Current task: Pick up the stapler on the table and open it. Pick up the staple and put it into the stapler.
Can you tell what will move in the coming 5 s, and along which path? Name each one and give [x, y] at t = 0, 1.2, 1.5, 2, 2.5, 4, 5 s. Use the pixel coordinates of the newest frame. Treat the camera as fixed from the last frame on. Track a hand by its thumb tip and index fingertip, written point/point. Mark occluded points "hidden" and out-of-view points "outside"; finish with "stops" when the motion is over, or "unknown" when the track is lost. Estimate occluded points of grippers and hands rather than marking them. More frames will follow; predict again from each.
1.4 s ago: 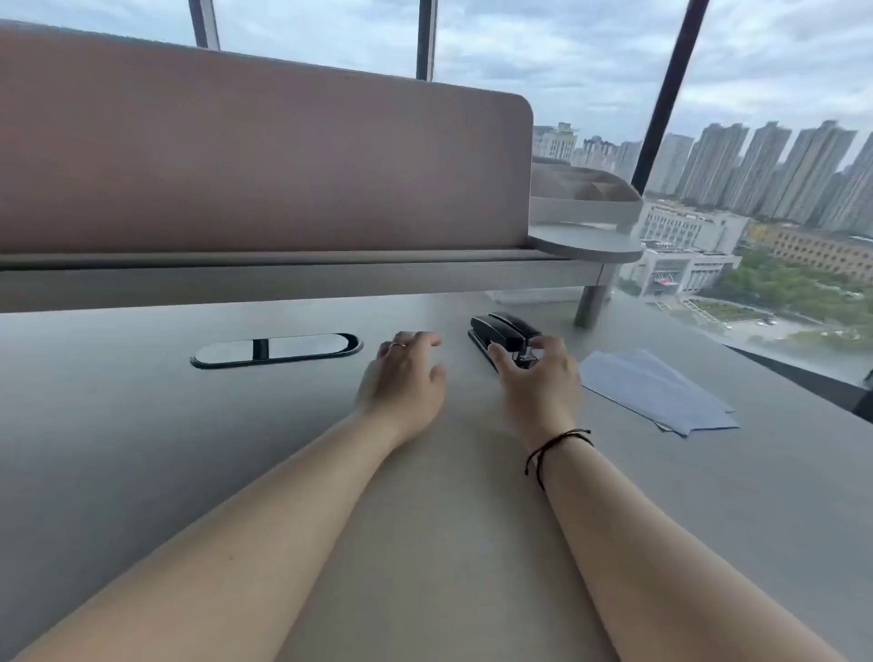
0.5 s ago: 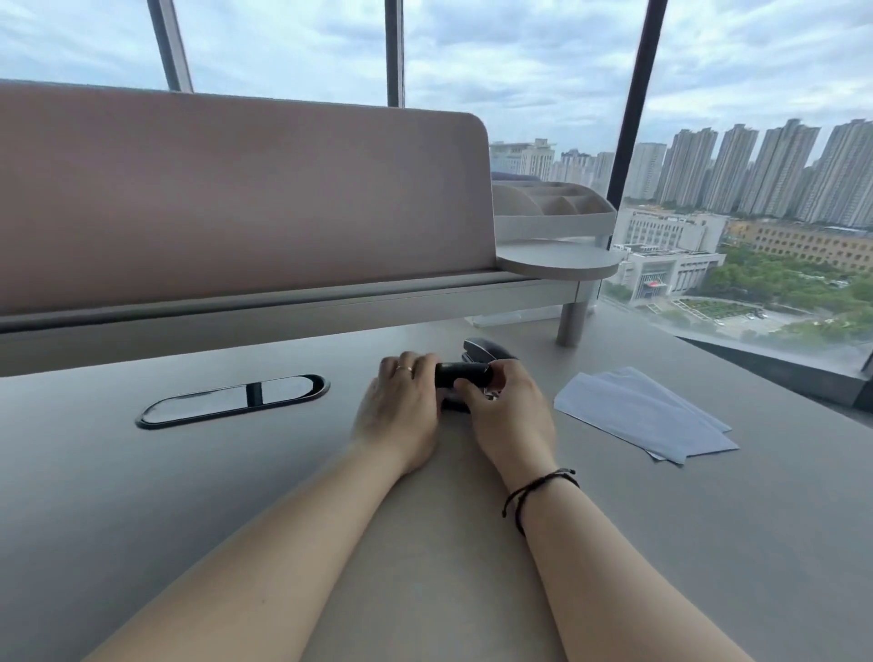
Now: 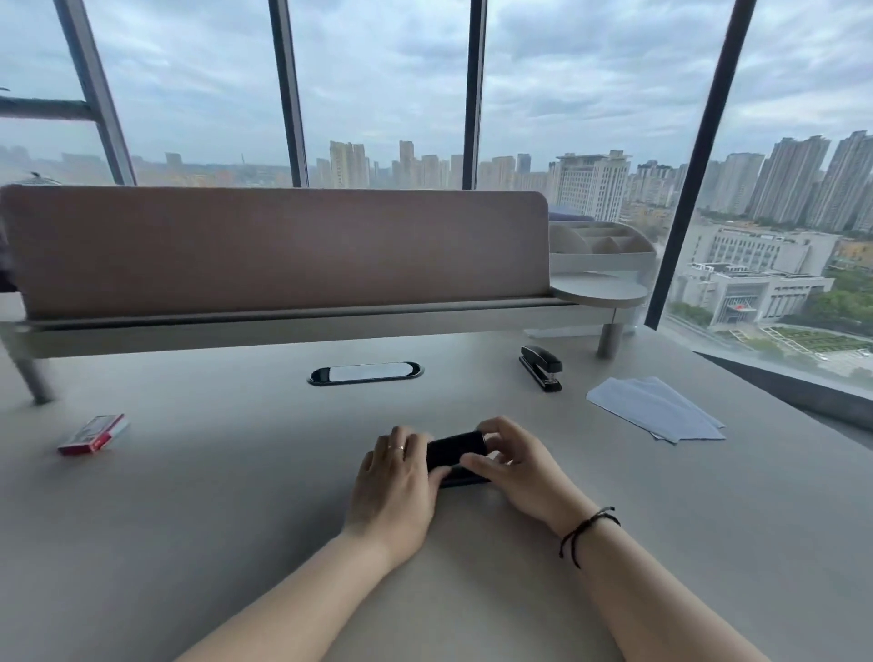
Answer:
black stapler: [452, 457] outside outside outside outside hidden outside
silver strip of staples: hidden [0, 519] [0, 519] [0, 519] [0, 519] [76, 456] outside
left hand: [446, 469]/[432, 451] outside outside outside outside [28, 483]/[41, 464] outside
right hand: [463, 462]/[473, 444] outside outside outside outside [106, 457]/[126, 443] outside

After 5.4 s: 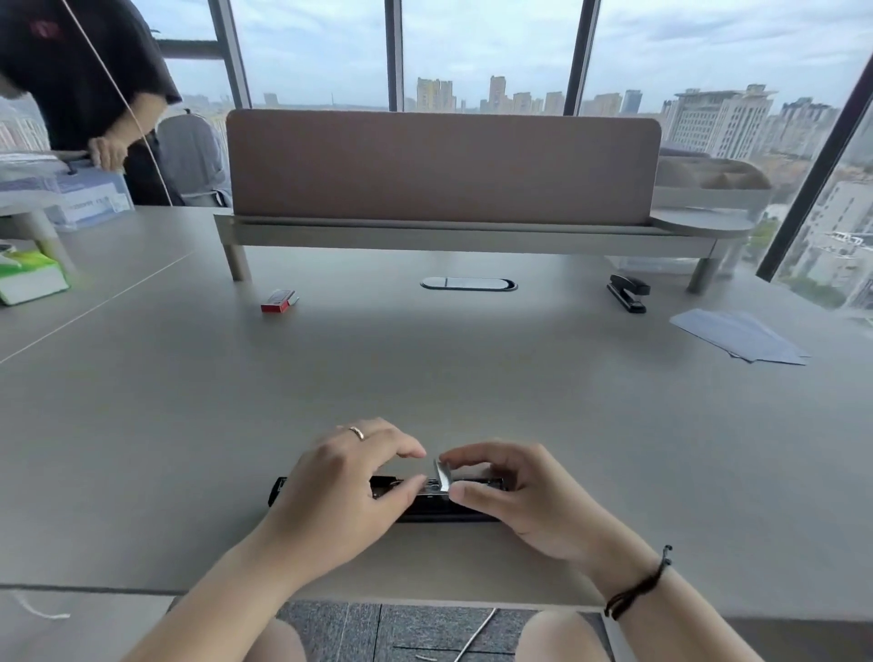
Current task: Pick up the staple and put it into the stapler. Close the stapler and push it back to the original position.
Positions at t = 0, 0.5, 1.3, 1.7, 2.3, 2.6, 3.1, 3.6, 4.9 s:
black stapler: [406, 500] [406, 500] [406, 500] [400, 495] [408, 499] [421, 498] [438, 497] [395, 495] [463, 484]
silver strip of staples: [443, 475] [426, 436] [428, 457] [425, 460] [424, 467] [454, 466] [454, 466] [454, 466] hidden
left hand: [424, 479]/[421, 460] [430, 454]/[428, 444] [425, 495]/[441, 449] [419, 497]/[427, 488] [415, 504]/[415, 503] [429, 506]/[428, 500] [464, 496]/[465, 492] [338, 521]/[351, 475] [489, 495]/[490, 454]
right hand: [448, 488]/[440, 464] [444, 452]/[428, 456] [443, 490]/[441, 476] [443, 495]/[441, 483] [464, 507]/[457, 486] [475, 508]/[478, 492] [475, 505]/[477, 489] [473, 508]/[479, 497] [472, 512]/[474, 500]

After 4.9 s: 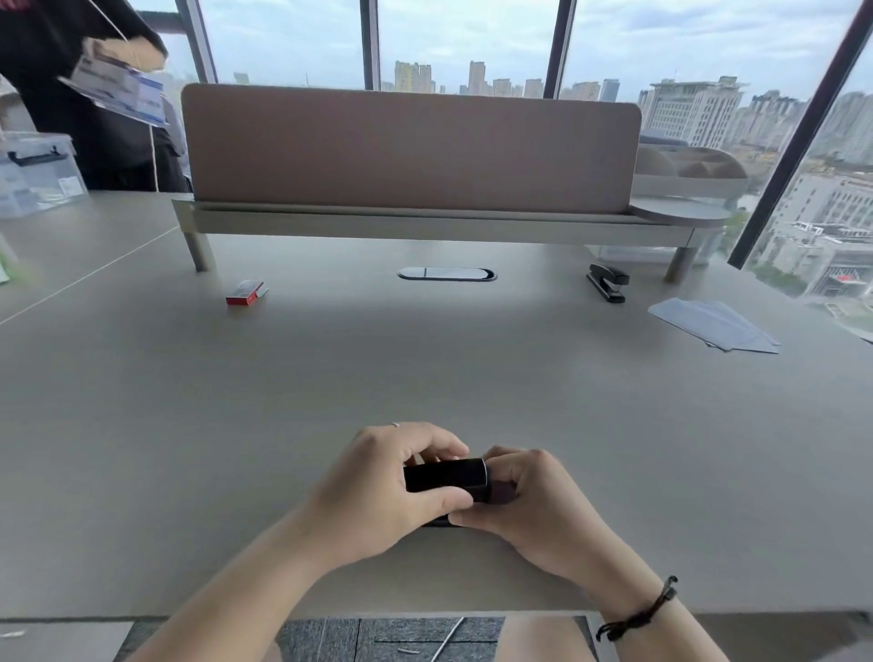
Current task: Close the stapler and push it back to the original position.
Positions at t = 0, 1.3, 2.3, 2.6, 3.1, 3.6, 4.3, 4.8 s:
black stapler: [439, 487] [432, 500] [432, 499] [432, 500] [434, 499] [437, 485] [521, 375] [561, 313]
left hand: [466, 498]/[468, 455] [426, 481]/[437, 444] [422, 493]/[431, 453] [422, 488]/[434, 451] [411, 557]/[428, 468] [419, 536]/[446, 498] [505, 408]/[516, 399] [547, 339]/[549, 340]
right hand: [449, 516]/[451, 502] [445, 481]/[464, 499] [443, 491]/[460, 506] [445, 489]/[461, 506] [449, 570]/[445, 486] [451, 549]/[450, 511] [531, 413]/[530, 407] [568, 342]/[569, 339]

